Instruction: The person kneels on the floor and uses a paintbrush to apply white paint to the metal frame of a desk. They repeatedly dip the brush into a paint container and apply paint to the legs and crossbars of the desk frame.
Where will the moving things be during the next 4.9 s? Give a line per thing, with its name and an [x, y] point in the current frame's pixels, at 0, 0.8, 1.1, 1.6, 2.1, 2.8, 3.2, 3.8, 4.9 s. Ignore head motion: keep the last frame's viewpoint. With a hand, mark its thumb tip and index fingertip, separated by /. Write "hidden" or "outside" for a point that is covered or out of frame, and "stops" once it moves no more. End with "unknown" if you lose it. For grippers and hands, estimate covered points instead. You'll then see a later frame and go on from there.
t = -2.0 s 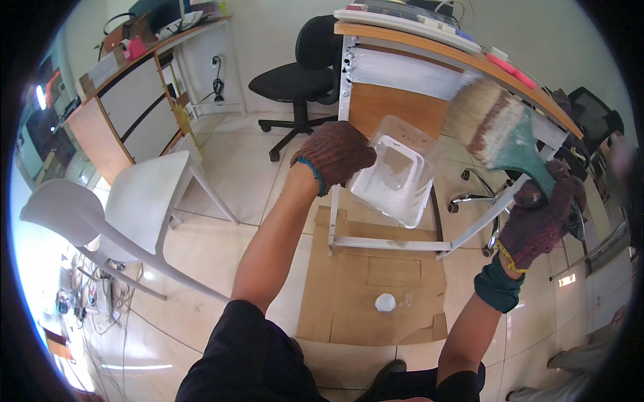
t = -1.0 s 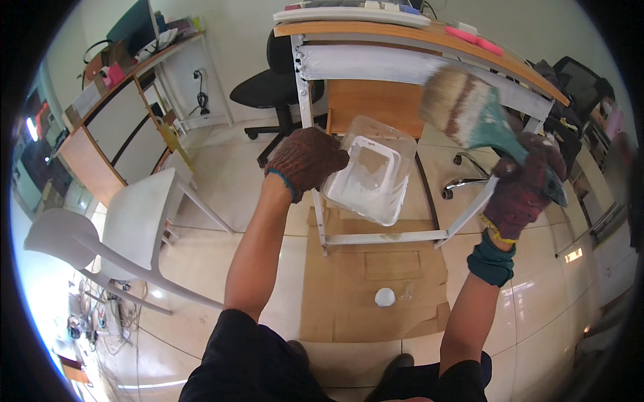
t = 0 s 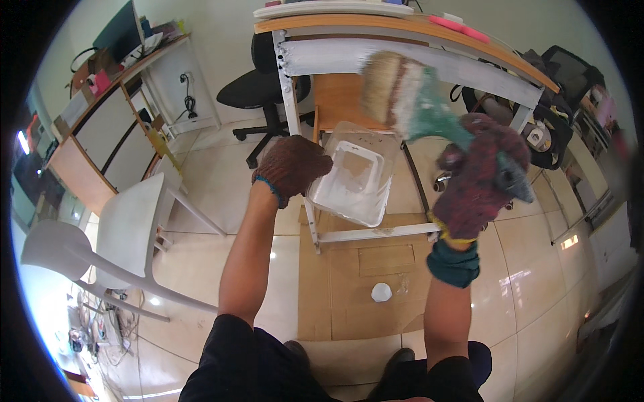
wide paintbrush with green handle: [428, 109] [452, 114] [388, 123] [365, 117] [353, 107] [414, 205] [411, 212] [450, 219] [435, 239]
clear plastic paint container: [354, 175] [357, 177] [361, 182] [368, 180] [364, 179] [375, 215] [379, 221] [384, 211] [384, 210]
left hand: [323, 164]/[311, 168] [335, 167]/[318, 168] [323, 170]/[319, 169] [329, 169]/[328, 168] [326, 168]/[327, 168] [364, 191]/[355, 190] [374, 201]/[369, 193] [363, 198]/[354, 198] [363, 198]/[355, 197]
right hand: [485, 140]/[492, 130] [502, 146]/[511, 143] [450, 164]/[442, 165] [425, 148]/[438, 138] [420, 130]/[438, 114] [434, 167]/[418, 142] [427, 173]/[411, 153] [481, 170]/[478, 172] [471, 191]/[471, 184]

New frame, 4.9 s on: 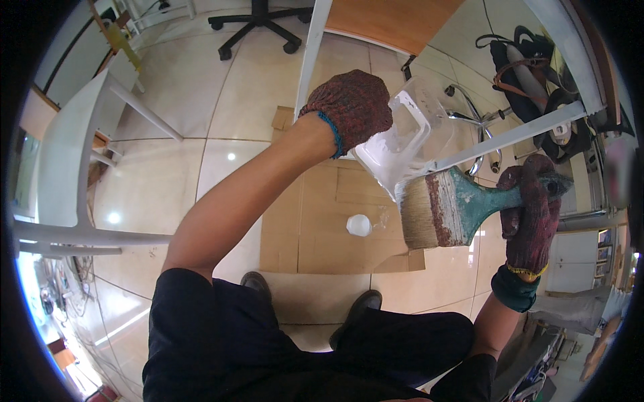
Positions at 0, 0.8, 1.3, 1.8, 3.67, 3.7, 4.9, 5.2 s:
wide paintbrush with green handle: [471, 203] [484, 183] [544, 132] [553, 80] [518, 10] [517, 11] [560, 82] [560, 66]
clear plastic paint container: [402, 139] [388, 113] [381, 51] [381, 52] [404, 60] [405, 61] [428, 57] [427, 64]
left hand: [380, 116]/[366, 112] [361, 89]/[344, 89] [332, 28]/[321, 31] [343, 15]/[318, 19] [347, 19]/[333, 24] [345, 18]/[333, 25] [363, 26]/[357, 30] [375, 33]/[365, 37]
right hand: [535, 172]/[528, 159] [557, 166]/[550, 153] [619, 141]/[608, 123] unknown

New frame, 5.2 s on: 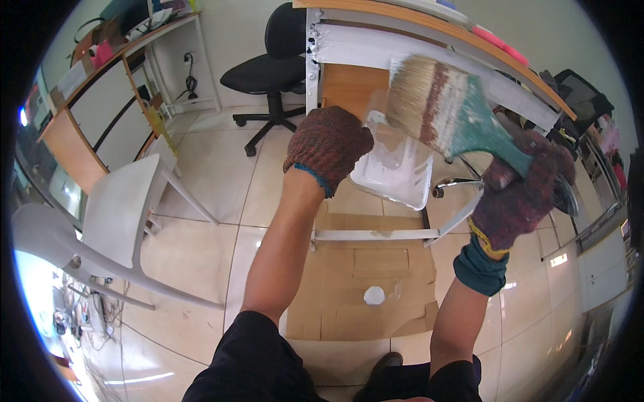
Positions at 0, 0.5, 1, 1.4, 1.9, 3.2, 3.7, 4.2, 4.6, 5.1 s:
wide paintbrush with green handle: [475, 121] [466, 106] [470, 96] [473, 103] [492, 125] [505, 128] [495, 124] [494, 119] [507, 122] [523, 135]
left hand: [354, 142]/[348, 145] [354, 141]/[348, 146] [346, 140]/[342, 144] [346, 143]/[342, 146] [355, 143]/[340, 144] [360, 145]/[342, 152] [362, 147]/[344, 154] [353, 152]/[346, 158] [357, 150]/[347, 156] [365, 152]/[346, 156]
right hand: [544, 161]/[546, 146] [517, 135]/[531, 118] [525, 127]/[537, 114] [539, 131]/[541, 124] [553, 163]/[547, 157] [560, 169]/[557, 163] [553, 159]/[553, 147] [540, 150]/[549, 147] [556, 152]/[553, 140] [562, 167]/[562, 155]

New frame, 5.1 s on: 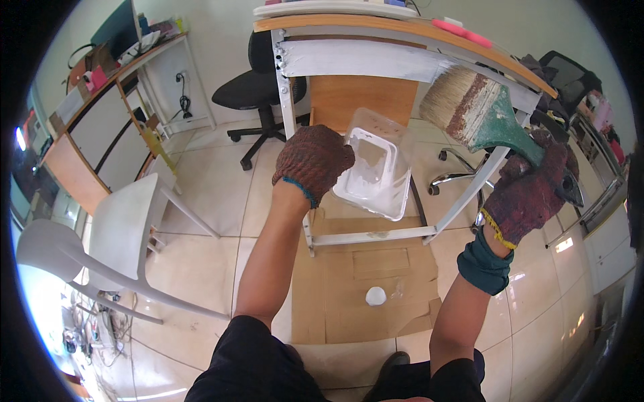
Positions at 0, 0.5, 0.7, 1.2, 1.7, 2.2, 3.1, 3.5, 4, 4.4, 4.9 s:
wide paintbrush with green handle: [497, 121] [488, 110] [498, 138] [471, 185] [448, 196] [418, 257] [398, 284] [420, 271] [449, 273] [403, 276] [402, 280]
clear plastic paint container: [374, 165] [378, 169] [381, 170] [378, 201] [376, 231] [371, 252] [380, 277] [370, 265] [372, 258] [369, 252] [369, 247]
left hand: [348, 156]/[331, 161] [349, 159]/[335, 163] [352, 159]/[341, 164] [360, 181]/[349, 187] [354, 212]/[348, 217] [352, 240]/[348, 242] [361, 266]/[359, 271] [350, 256]/[347, 260] [350, 249]/[345, 255] [345, 245]/[340, 251] [346, 238]/[343, 244]
right hand: [542, 147]/[541, 135] [525, 129]/[542, 107] [531, 154]/[555, 121] [516, 154]/[520, 130] [494, 160]/[490, 152] [451, 201]/[451, 197] [415, 232]/[416, 239] [454, 221]/[454, 226] [484, 224]/[481, 230] [444, 259]/[446, 250] [436, 284]/[434, 270]

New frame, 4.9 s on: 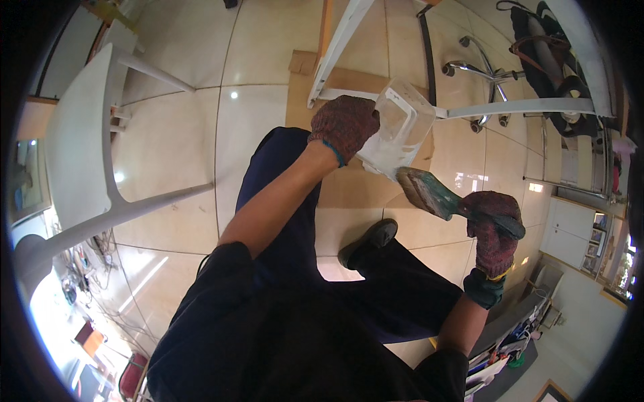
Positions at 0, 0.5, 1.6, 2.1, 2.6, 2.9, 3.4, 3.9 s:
wide paintbrush with green handle: [443, 199] [448, 183] [490, 180] [524, 169] [589, 121] [591, 119] [595, 118] [590, 100]
clear plastic paint container: [396, 131] [399, 122] [420, 117] [443, 103] [483, 89] [486, 80] [472, 73] [467, 79]
left hand: [374, 114]/[364, 117] [380, 104]/[368, 108] [403, 98]/[385, 98] [434, 75]/[424, 68] [470, 41]/[440, 33] [473, 36]/[441, 27] [428, 34]/[429, 35] [443, 44]/[428, 33]
right hand: [474, 220]/[477, 205] [481, 202]/[484, 193] [525, 201]/[529, 191] [568, 206]/[567, 196] [615, 185]/[617, 180] [606, 161]/[614, 169] [617, 174]/[617, 174] [619, 165]/[621, 162]

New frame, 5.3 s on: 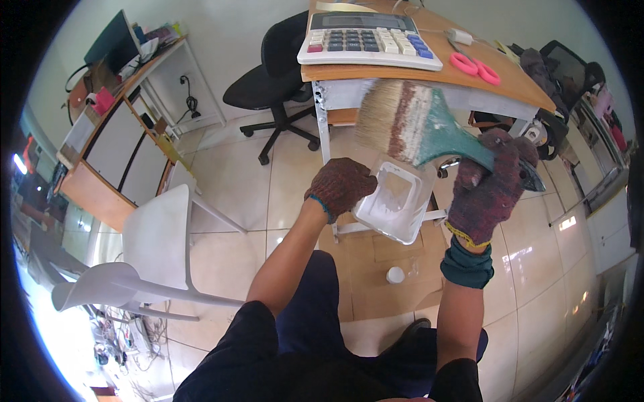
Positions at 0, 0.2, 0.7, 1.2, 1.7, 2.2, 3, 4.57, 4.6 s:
wide paintbrush with green handle: [438, 131] [429, 128] [489, 143] [494, 147] [482, 150] [494, 155] [499, 154] [518, 150] [519, 150]
clear plastic paint container: [394, 197] [393, 198] [392, 196] [394, 195] [409, 191] [410, 192] [402, 175] [402, 181] [403, 181]
left hand: [358, 187]/[366, 185] [357, 188]/[365, 185] [355, 187]/[358, 185] [364, 188]/[363, 186] [385, 179]/[378, 179] [387, 182]/[382, 176] [382, 163]/[370, 164] stops
right hand: [503, 149]/[508, 138] [494, 144]/[499, 139] [538, 164]/[537, 160] [537, 168]/[538, 166] [526, 173]/[530, 171] [499, 190]/[507, 187] [538, 186]/[543, 181] [538, 176]/[547, 173] [537, 177]/[545, 175]

